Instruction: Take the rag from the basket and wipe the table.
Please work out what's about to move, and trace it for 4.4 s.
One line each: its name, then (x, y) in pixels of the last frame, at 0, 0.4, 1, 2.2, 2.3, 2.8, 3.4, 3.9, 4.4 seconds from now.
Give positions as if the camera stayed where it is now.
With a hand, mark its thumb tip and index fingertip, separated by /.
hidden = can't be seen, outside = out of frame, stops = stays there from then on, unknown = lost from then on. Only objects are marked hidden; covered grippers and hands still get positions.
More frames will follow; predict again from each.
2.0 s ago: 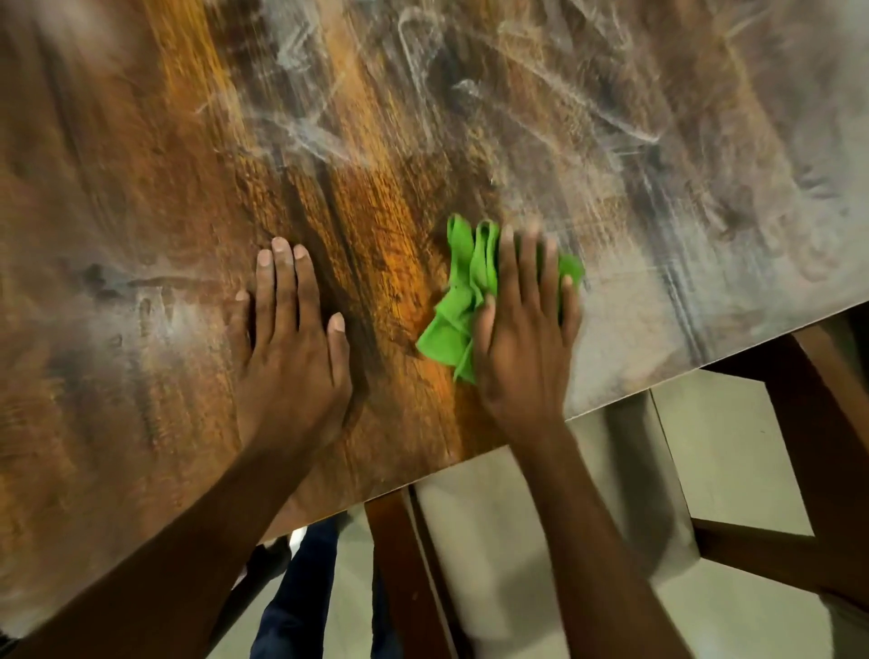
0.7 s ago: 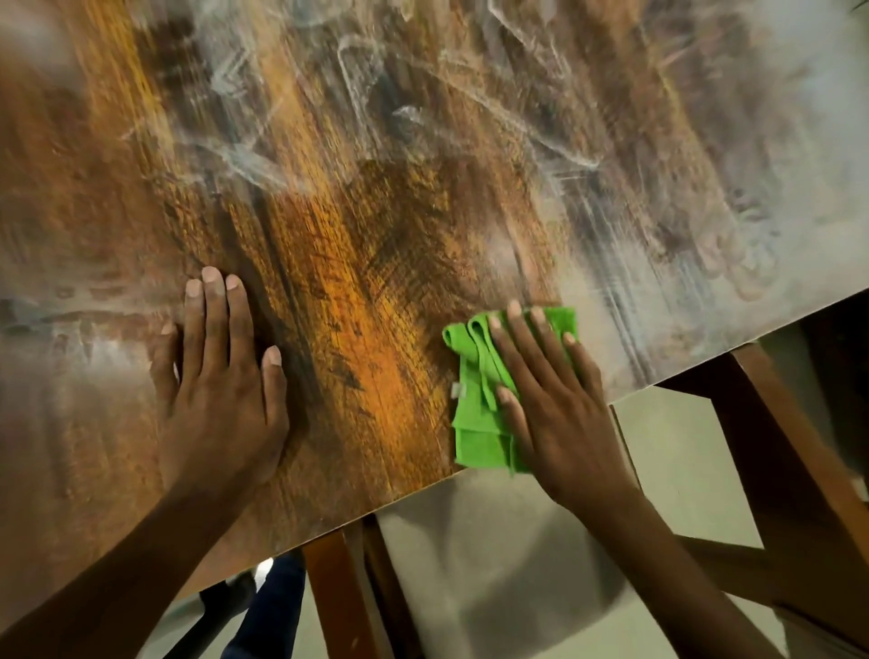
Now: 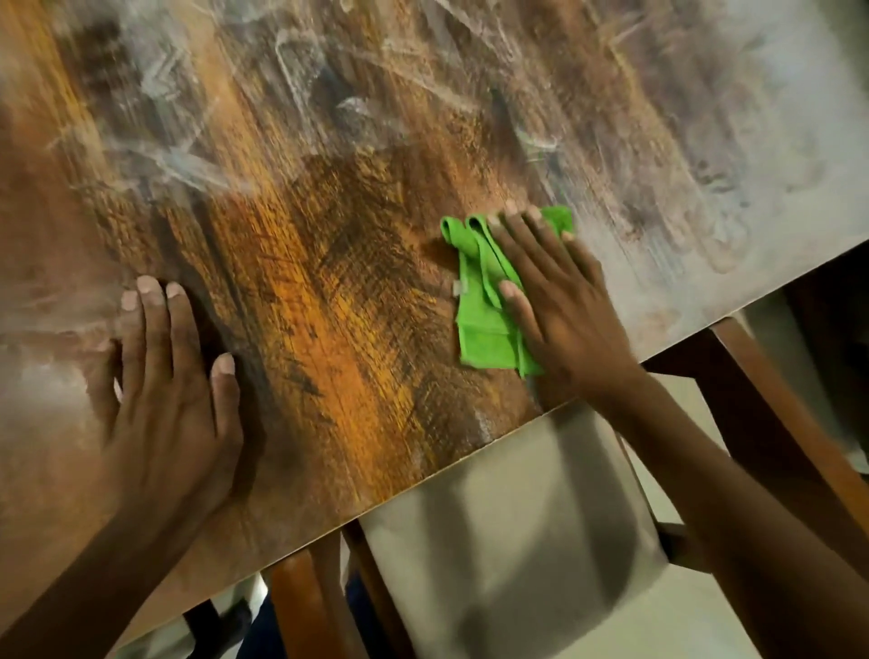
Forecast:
green rag: (505, 288) (515, 276) (506, 353) (472, 178) (514, 227) (526, 212) (527, 205) (548, 213) (548, 213)
left hand: (211, 357)/(158, 292) (432, 289)/(394, 225) (432, 290)/(403, 222) (433, 291)/(400, 223) (434, 291)/(401, 223) (432, 296)/(398, 230) (438, 289)/(403, 234) outside/(525, 562) unknown
right hand: (509, 281)/(504, 219) (517, 262)/(516, 203) (518, 344)/(527, 279) (490, 161)/(478, 105) (532, 212)/(519, 152) (547, 191)/(538, 131) (541, 214)/(558, 158) outside unknown

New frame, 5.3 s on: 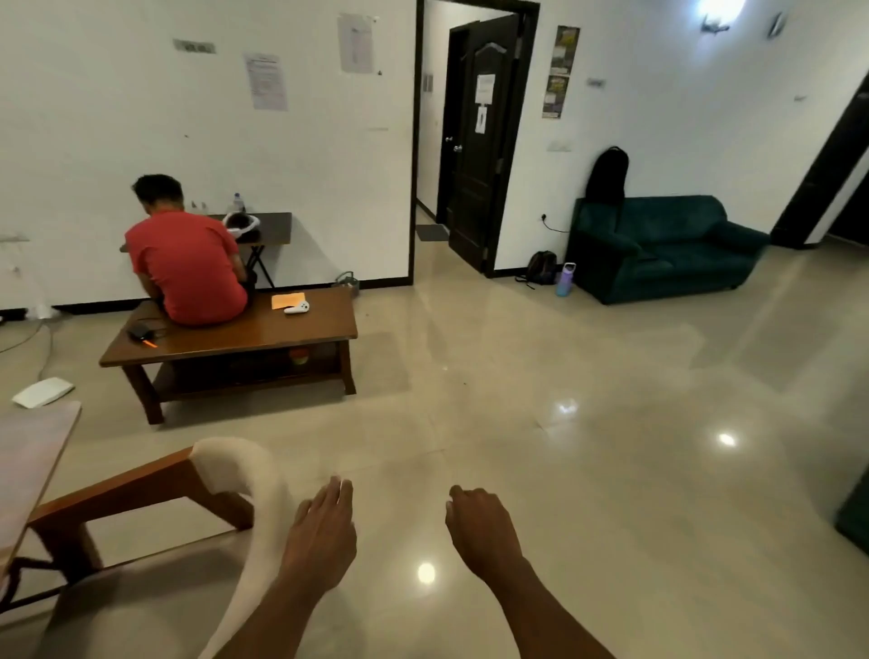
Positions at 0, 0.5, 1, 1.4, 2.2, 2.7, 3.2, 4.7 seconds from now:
left hand: (349, 523)/(340, 481) (410, 484)/(405, 444) (363, 437)/(358, 406) (333, 406)/(326, 381) (267, 366)/(250, 352) (215, 353)/(190, 348) (181, 330)/(153, 331) outside
right hand: (457, 524)/(461, 526) (504, 503)/(509, 510) (450, 406)/(455, 412) (405, 380)/(412, 375) (320, 326)/(322, 321) (249, 311)/(249, 305) (209, 305)/(203, 301) outside

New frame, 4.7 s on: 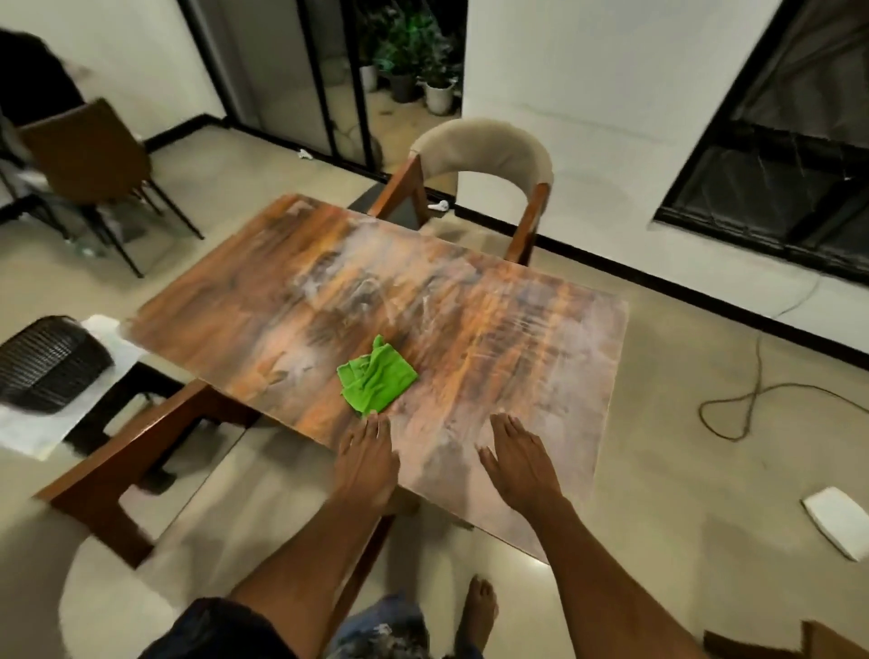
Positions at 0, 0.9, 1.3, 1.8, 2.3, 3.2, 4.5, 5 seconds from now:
green rag: (376, 376) (378, 371) (361, 410) (395, 388) (429, 371) (419, 434) (450, 402) (402, 453)
left hand: (393, 444)/(382, 409) (328, 379)/(322, 359) (328, 394)/(327, 374) (369, 362)/(369, 342) (373, 364)/(372, 344) (370, 362)/(373, 345) (419, 376)/(424, 355) (416, 376)/(419, 353)
right hand: (483, 441)/(494, 417) (359, 368)/(385, 349) (338, 414)/(361, 385) (383, 388)/(405, 368) (428, 367)/(449, 350) (409, 435)/(431, 408) (428, 396)/(458, 382) (382, 442)/(406, 421)

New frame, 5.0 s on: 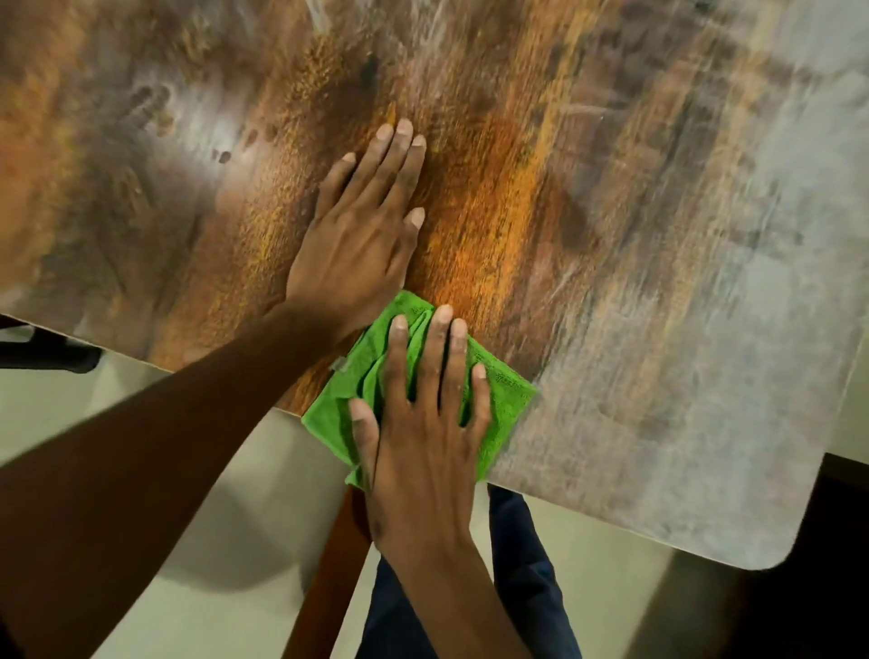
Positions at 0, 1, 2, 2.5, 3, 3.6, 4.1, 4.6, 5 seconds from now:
green rag: (414, 394) (507, 412) (585, 307) (558, 434) (618, 294) (619, 305) (597, 366) (603, 412) (633, 417)
left hand: (417, 202)/(414, 129) (473, 234)/(468, 151) (485, 247)/(478, 163) (488, 246)/(484, 167) (493, 252)/(490, 170) stops
right hand: (363, 391)/(409, 325) (483, 431)/(492, 360) (568, 275)/(604, 202) (548, 438)/(585, 374) (625, 302)/(667, 237) (634, 307)/(678, 236) (607, 376)/(650, 311) (721, 428)/(723, 327) outside

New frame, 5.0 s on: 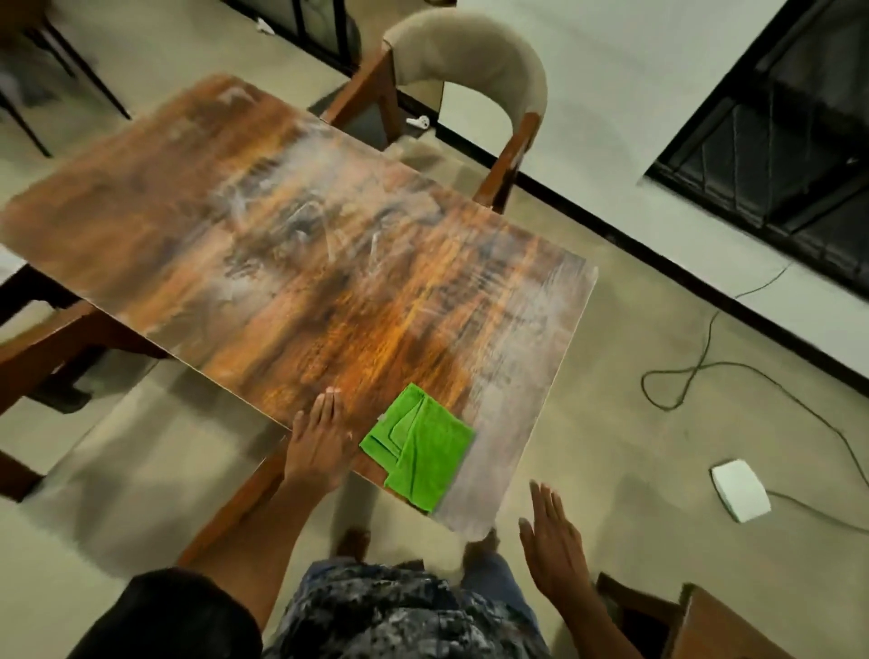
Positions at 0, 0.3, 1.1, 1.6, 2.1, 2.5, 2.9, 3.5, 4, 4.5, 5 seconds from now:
green rag: (418, 447) (418, 447) (418, 447) (413, 429) (472, 490) (428, 455) (469, 448) (492, 426) (452, 382) (492, 380) (492, 364)
left hand: (348, 426)/(333, 390) (382, 447)/(355, 416) (425, 501)/(380, 495) (420, 464)/(381, 462) (466, 518)/(431, 512) (406, 469)/(370, 464) (407, 468)/(370, 467) (417, 444)/(382, 437) (423, 438)/(386, 434) (458, 410)/(426, 404) (458, 409)/(426, 401)
right hand: (525, 513)/(542, 483) (574, 453)/(573, 420) (489, 431)/(460, 400) (408, 460)/(381, 429) (473, 532)/(440, 502) (415, 503)/(386, 460) (460, 462)/(435, 431) (489, 440)/(465, 411) (450, 390)/(429, 367) (487, 390)/(464, 365) (494, 370)/(472, 347)

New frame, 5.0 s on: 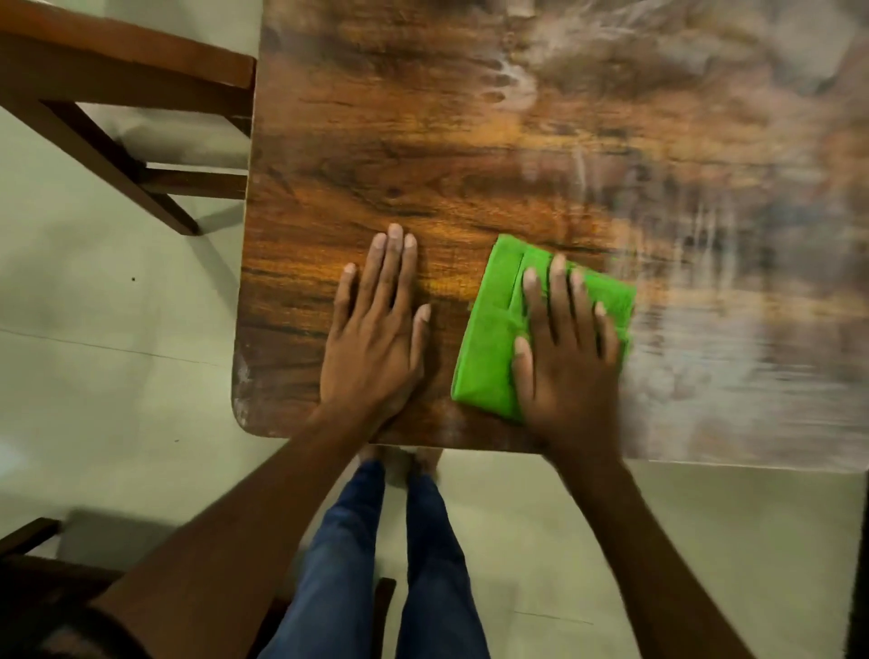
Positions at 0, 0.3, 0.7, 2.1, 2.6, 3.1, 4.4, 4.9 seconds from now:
green rag: (540, 332) (503, 380) (506, 317) (604, 274) (585, 385) (608, 288) (485, 414) (639, 410)
left hand: (421, 305)/(402, 240) (420, 303)/(402, 241) (415, 304)/(399, 244) (500, 236)/(478, 162) (495, 224)/(475, 162) (495, 220)/(475, 159) (490, 211)/(474, 153) (546, 245)/(526, 181)
right hand: (528, 338)/(548, 275) (475, 388)/(510, 330) (484, 325)/(503, 254) (575, 273)/(593, 201) (556, 387)/(567, 317) (573, 284)/(598, 212) (452, 439)/(451, 375) (617, 419)/(634, 353)

